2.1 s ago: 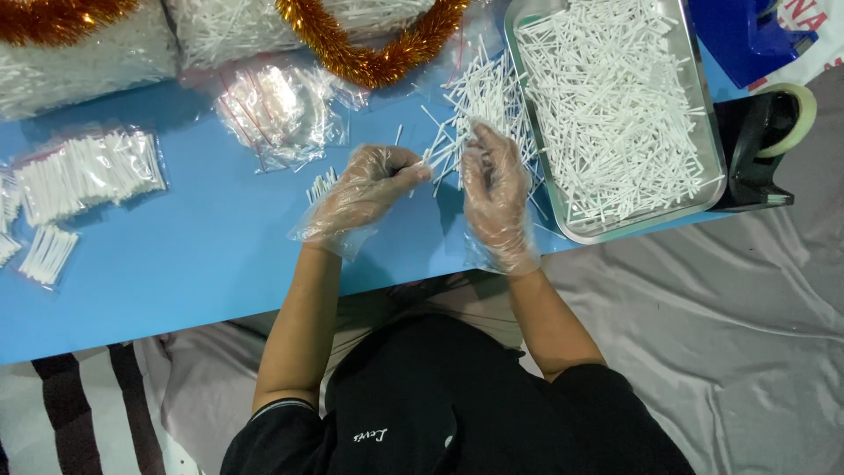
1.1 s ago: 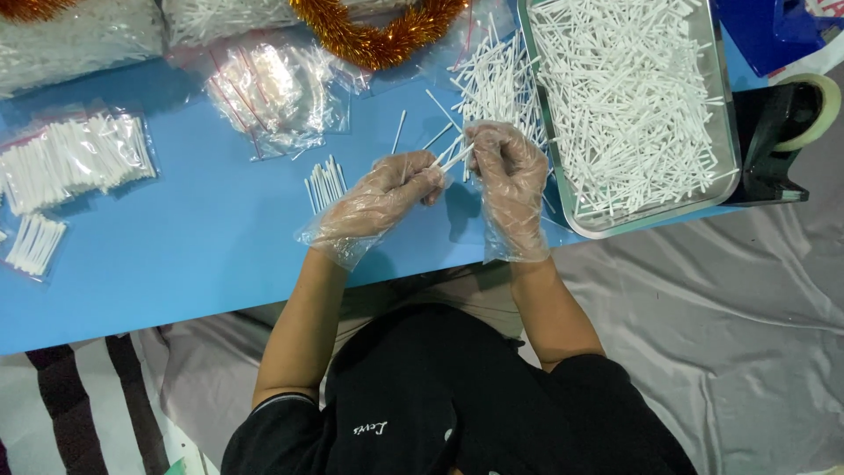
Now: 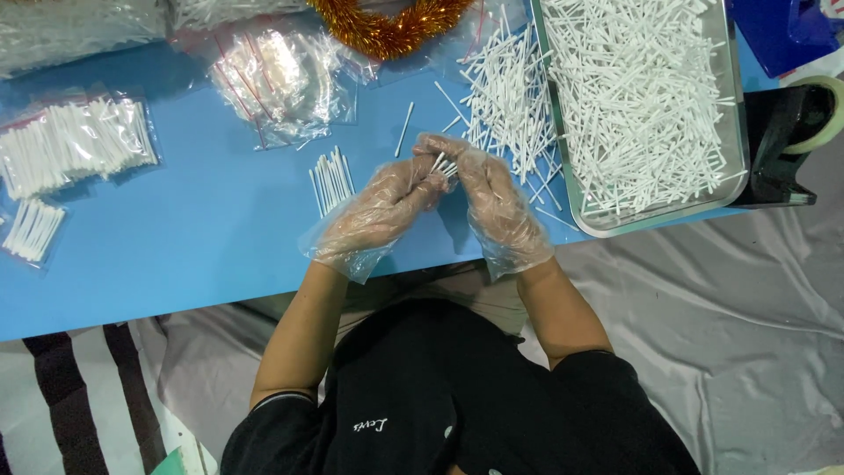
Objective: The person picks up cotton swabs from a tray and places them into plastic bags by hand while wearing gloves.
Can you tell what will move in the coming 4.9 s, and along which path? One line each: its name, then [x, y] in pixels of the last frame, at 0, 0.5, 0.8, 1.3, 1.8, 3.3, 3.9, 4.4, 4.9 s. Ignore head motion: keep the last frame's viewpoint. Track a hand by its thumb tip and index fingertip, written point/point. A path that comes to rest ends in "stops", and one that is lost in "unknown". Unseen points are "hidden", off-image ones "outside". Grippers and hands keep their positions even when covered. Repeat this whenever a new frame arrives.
small bunch of white cotton swabs: [442, 166] [442, 168] [445, 168] [443, 168] [434, 157] [441, 172] [437, 166] [438, 179] [445, 186]
left hand: [442, 175]/[439, 202] [440, 178]/[437, 205] [441, 174]/[439, 204] [440, 173]/[435, 204] [446, 159]/[465, 179] [440, 180]/[456, 196] [449, 165]/[458, 170] [440, 185]/[455, 195] [452, 199]/[461, 212]
right hand: [458, 157]/[425, 132] [451, 164]/[445, 147] [460, 153]/[456, 154] [480, 136]/[480, 142] [446, 194]/[448, 198] [457, 147]/[462, 150] [427, 211]/[438, 201] [472, 174]/[475, 156] [458, 176]/[438, 149]

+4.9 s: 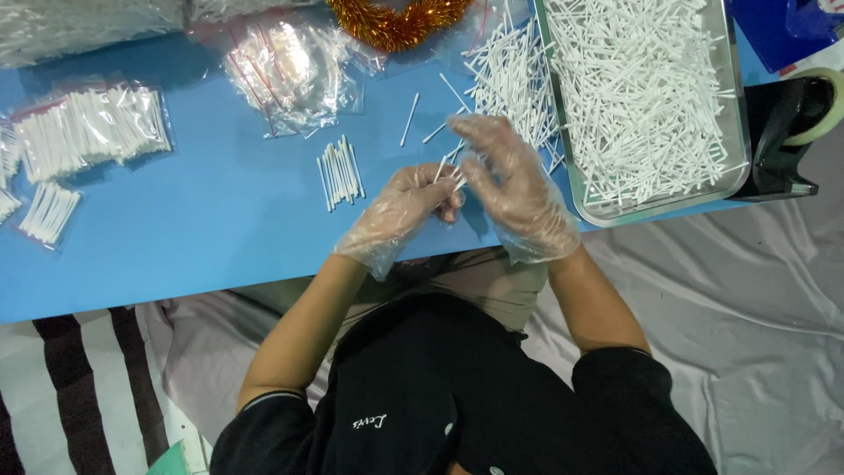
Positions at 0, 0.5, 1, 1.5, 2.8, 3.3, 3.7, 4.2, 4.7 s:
small bunch of white cotton swabs: [450, 169] [425, 195] [420, 181] [397, 174] [331, 162] hidden hidden hidden hidden
single white cotton swab: [410, 119] [410, 119] [410, 119] [410, 119] [410, 119] [369, 134] [356, 159] stops
single white cotton swab: [440, 127] [440, 127] [440, 127] [440, 127] [440, 127] [440, 127] [432, 130] [408, 125] [355, 154]
left hand: [456, 181]/[465, 195] [452, 184]/[451, 182] [405, 163]/[426, 131] [406, 178]/[408, 147] [305, 178]/[304, 164] stops
right hand: [462, 156]/[443, 130] [449, 184]/[452, 190] [420, 194]/[420, 221] [398, 191]/[408, 221] [419, 114]/[404, 98] [395, 145]/[398, 158] [433, 128]/[430, 123] [422, 146]/[423, 148] [380, 158]/[383, 150]

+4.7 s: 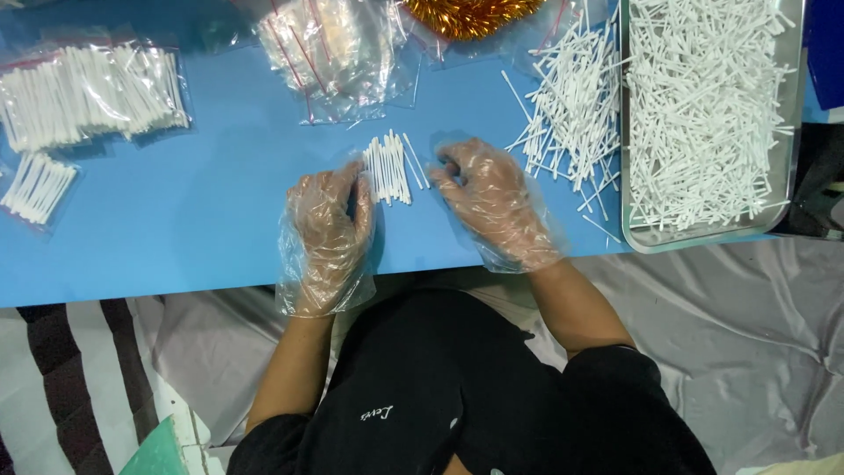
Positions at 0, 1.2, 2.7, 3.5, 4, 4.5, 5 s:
single white cotton swab: [516, 95] [516, 95] [457, 150] hidden hidden hidden hidden
single white cotton swab: [522, 140] [439, 142] hidden hidden hidden hidden hidden
left hand: [361, 180]/[361, 169] [359, 178]/[360, 166] [356, 182]/[357, 168] [356, 188]/[354, 176] [297, 35]/[301, 5] [307, 56]/outside [361, 87]/[344, 30]
right hand: [437, 167]/[440, 157] [457, 126]/[463, 126] [466, 155]/[476, 146] [426, 160]/[431, 151] [380, 53]/[367, 29] [401, 37]/[394, 37] [423, 22]/[419, 21]

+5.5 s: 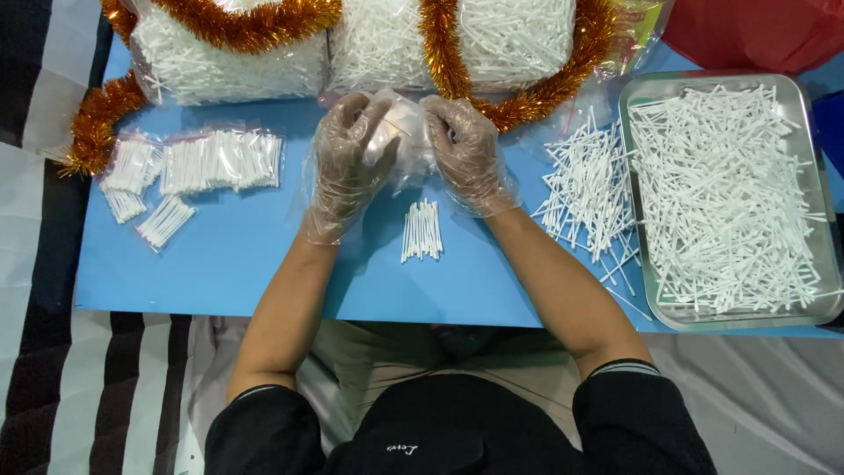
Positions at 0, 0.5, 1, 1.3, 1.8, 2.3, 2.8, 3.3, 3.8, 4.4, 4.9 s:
small clear zip bag: [401, 129] [392, 140] [408, 150] [411, 157] [411, 159] [412, 159] [410, 159] [406, 160] [406, 160] [410, 158] [415, 150]
left hand: [397, 131]/[390, 102] [370, 118]/[374, 120] [415, 138]/[412, 144] [415, 146]/[416, 149] [412, 146]/[413, 153] [417, 150]/[414, 156] [400, 151]/[391, 133] [403, 155]/[402, 119] [404, 159]/[409, 142] [392, 148]/[399, 127] [434, 165]/[423, 152]
right hand: [426, 110]/[424, 103] [437, 123]/[452, 104] [403, 149]/[407, 142] [416, 145]/[413, 146] [419, 151]/[415, 155] [418, 150]/[421, 160] [422, 152]/[420, 159] [402, 163]/[408, 139] [411, 152]/[402, 141] [426, 147]/[418, 148] [424, 139]/[425, 136]

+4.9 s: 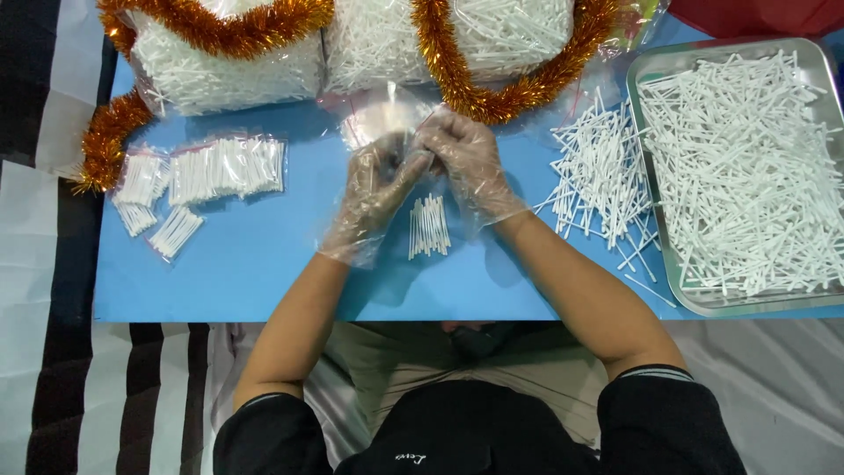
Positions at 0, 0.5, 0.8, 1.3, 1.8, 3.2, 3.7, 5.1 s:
small clear zip bag: [411, 142] [399, 158] [399, 156] [403, 154] [382, 162] [377, 167] [403, 163] [405, 150]
left hand: [430, 156]/[419, 144] [367, 131]/[392, 107] [373, 128]/[400, 113] [387, 127]/[401, 133] [359, 135]/[378, 131] [352, 163]/[359, 116] [439, 178]/[408, 126] [418, 146]/[393, 125]
right hand: [421, 131]/[422, 128] [384, 164]/[413, 157] [393, 156]/[405, 149] [399, 148]/[413, 150] [390, 183]/[382, 159] [374, 221]/[398, 142] [384, 194]/[409, 143] [442, 222]/[449, 219]

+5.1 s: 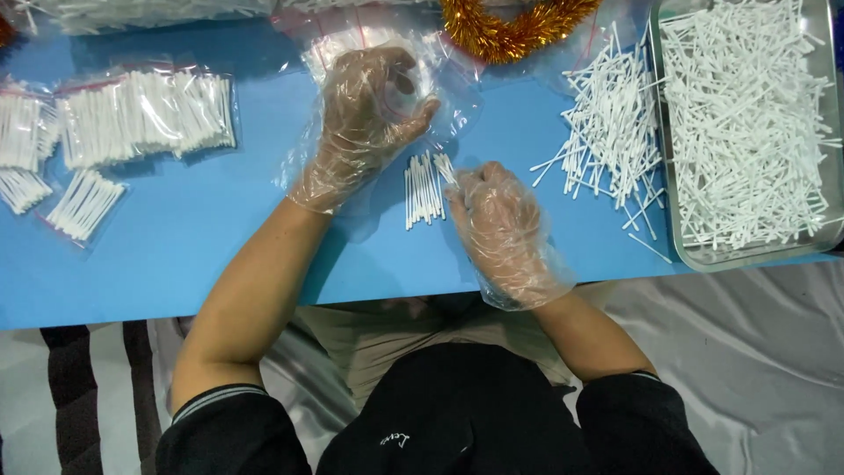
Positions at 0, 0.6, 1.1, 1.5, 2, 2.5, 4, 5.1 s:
small clear zip bag: [422, 98] [416, 106] [419, 116] [417, 119] [410, 110] [416, 111] stops
small bunch of white cotton swabs: [447, 173] [455, 167] [465, 129] [433, 121] [409, 112] [414, 113] hidden [409, 118]
small bunch of white cotton swabs: hidden hidden [456, 179] [456, 179] [456, 179] [451, 171] [427, 109] [430, 121]
small bunch of white cotton swabs: hidden hidden hidden hidden hidden [433, 197] [433, 197] [441, 177]
left hand: [437, 93]/[410, 63] [434, 95]/[379, 82] [450, 121]/[424, 87] [454, 131]/[433, 87] [442, 104]/[412, 70] [448, 112]/[419, 77] [450, 134]/[430, 81] [448, 121]/[421, 82]
right hand: [455, 186]/[464, 183] [479, 173]/[478, 178] [480, 142]/[482, 150] [444, 124]/[453, 128] [430, 192]/[448, 180] [474, 179]/[473, 179] [428, 112]/[426, 98] [456, 190]/[462, 180]

